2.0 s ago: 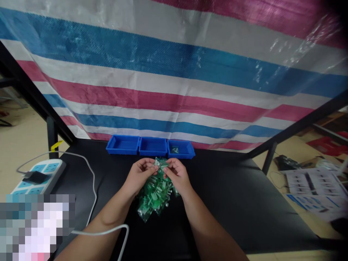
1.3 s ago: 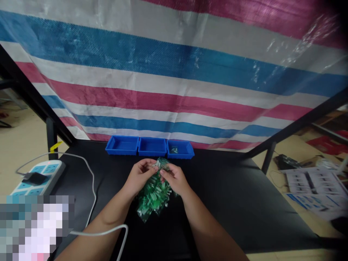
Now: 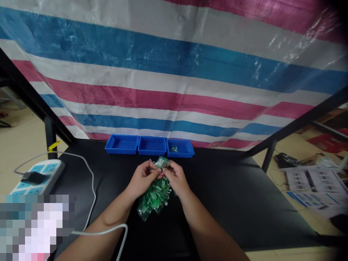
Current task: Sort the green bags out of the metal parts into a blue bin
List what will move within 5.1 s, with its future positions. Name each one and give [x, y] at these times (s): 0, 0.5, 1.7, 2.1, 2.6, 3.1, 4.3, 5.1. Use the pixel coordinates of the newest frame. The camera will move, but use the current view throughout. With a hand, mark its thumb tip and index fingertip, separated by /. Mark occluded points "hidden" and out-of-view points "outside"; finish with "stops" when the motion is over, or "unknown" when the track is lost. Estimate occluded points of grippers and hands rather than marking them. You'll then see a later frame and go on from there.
small bag of green parts: [162, 163] [161, 165] [163, 167] [162, 167] [162, 168] [161, 172] [161, 169] [161, 168]
left hand: [163, 170]/[157, 171] [164, 174]/[159, 170] [159, 166]/[158, 168] [158, 165]/[157, 168] [162, 172]/[163, 169] [160, 169]/[155, 175] [157, 167]/[159, 164] [159, 166]/[159, 166]
right hand: [162, 169]/[162, 168] [166, 168]/[167, 170] [166, 172]/[168, 166] [165, 169]/[166, 171] [165, 172]/[167, 169] [167, 170]/[171, 169] [165, 169]/[161, 166] [166, 167]/[164, 167]

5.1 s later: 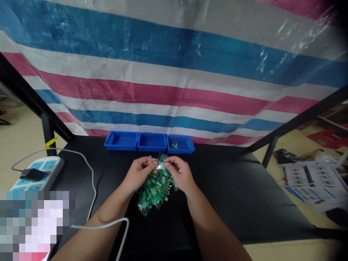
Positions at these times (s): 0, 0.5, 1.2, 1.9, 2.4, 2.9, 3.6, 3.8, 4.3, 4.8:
small bag of green parts: [161, 165] [162, 162] [182, 143] [182, 146] hidden hidden hidden hidden hidden hidden
small bag of green parts: hidden hidden [173, 170] [171, 166] [176, 149] [178, 145] [178, 145] [178, 145] hidden hidden
small bag of green parts: hidden hidden [163, 160] [163, 160] [163, 160] [163, 160] [161, 162] [162, 159] [177, 145] [178, 144]
left hand: [159, 163]/[159, 162] [158, 164]/[158, 161] [156, 165]/[156, 163] [154, 169]/[151, 159] [154, 168]/[151, 158] [153, 168]/[151, 158] [152, 168]/[153, 161] [152, 166]/[154, 161] [152, 164]/[153, 160] [155, 161]/[154, 157]
right hand: [166, 163]/[164, 163] [167, 164]/[166, 159] [183, 150]/[186, 144] [169, 160]/[167, 154] [180, 151]/[180, 151] [179, 153]/[182, 150] [167, 162]/[167, 159] [167, 160]/[169, 160] [178, 151]/[181, 146] [166, 160]/[163, 155]

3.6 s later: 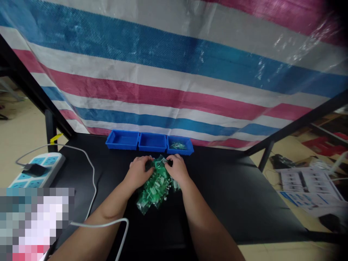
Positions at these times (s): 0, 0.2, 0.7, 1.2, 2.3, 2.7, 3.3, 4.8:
small bag of green parts: [161, 162] [162, 159] [177, 146] [178, 145] hidden hidden hidden hidden
small bag of green parts: hidden [158, 167] [156, 164] [161, 161] [175, 145] [177, 145] [177, 145] hidden
small bag of green parts: hidden hidden hidden hidden [161, 169] [161, 169] [163, 167] [178, 145]
left hand: [152, 167]/[153, 161] [152, 166]/[154, 161] [152, 164]/[153, 160] [155, 161]/[155, 157] [154, 164]/[157, 161] [154, 167]/[157, 164] stops
right hand: [167, 162]/[167, 160] [167, 160]/[169, 160] [178, 152]/[181, 147] [166, 160]/[164, 156] [169, 146]/[168, 146] [165, 171]/[161, 165] [167, 171]/[159, 162] [178, 162]/[174, 156]

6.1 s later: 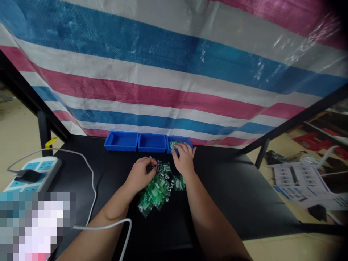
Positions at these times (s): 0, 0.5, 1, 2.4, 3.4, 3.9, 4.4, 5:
small bag of green parts: [164, 170] [164, 169] [177, 146] [178, 145] hidden hidden hidden hidden
small bag of green parts: [160, 182] [160, 182] [160, 182] [160, 181] [177, 144] stops
small bag of green parts: [178, 183] [178, 183] [178, 183] [178, 183] [178, 183] [178, 183] [177, 185] [177, 169]
right hand: [173, 150]/[172, 146] [168, 170]/[161, 160] [182, 150]/[184, 147] [161, 192]/[159, 178] [181, 140]/[180, 139] [171, 149]/[168, 148] [172, 169]/[169, 163] [181, 163]/[182, 163]

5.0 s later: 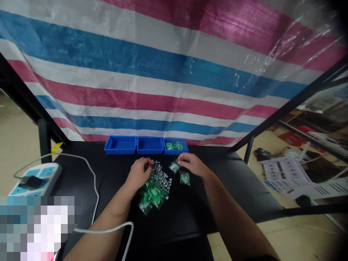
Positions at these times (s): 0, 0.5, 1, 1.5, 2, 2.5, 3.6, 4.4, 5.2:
small bag of green parts: [175, 167] [172, 146] [174, 146] [174, 146] hidden hidden hidden hidden hidden
small bag of green parts: [185, 178] [185, 178] [185, 178] [185, 177] [181, 148] [169, 145] [176, 145] [176, 145] hidden
small bag of green parts: hidden hidden hidden hidden [152, 182] [152, 182] [154, 175] [161, 153] [172, 146]
small bag of green parts: hidden hidden hidden hidden [146, 187] [146, 187] [148, 179] [154, 168] [154, 166]
left hand: [150, 167]/[153, 164] [149, 167]/[153, 164] [150, 167]/[153, 165] [150, 167]/[153, 164] [150, 167]/[153, 164] [150, 166]/[153, 164] [149, 169]/[147, 167] [154, 165]/[150, 157] [155, 165]/[151, 161]
right hand: [178, 162]/[179, 162] [178, 142]/[177, 139] [181, 157]/[179, 155] [188, 178]/[184, 171] [184, 147]/[182, 146] [171, 142]/[169, 140] [155, 171]/[153, 166] [166, 155]/[170, 148] [175, 147]/[173, 145]

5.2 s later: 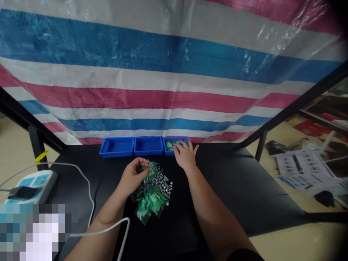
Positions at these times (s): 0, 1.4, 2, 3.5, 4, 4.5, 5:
small bag of green parts: [151, 170] [172, 146] [174, 146] hidden hidden hidden hidden
small bag of green parts: [156, 198] [156, 198] [154, 193] [174, 146] [174, 146] hidden hidden
small bag of green parts: [145, 204] [145, 204] [145, 204] [144, 205] [151, 189] [173, 145] [172, 145]
left hand: [152, 169]/[148, 164] [147, 165]/[147, 165] [142, 167]/[145, 164] stops
right hand: [175, 147]/[173, 145] [167, 152]/[166, 146] [153, 200]/[152, 192] [151, 206]/[146, 185] [150, 192]/[148, 184] [175, 145]/[174, 135] [167, 155]/[169, 150]

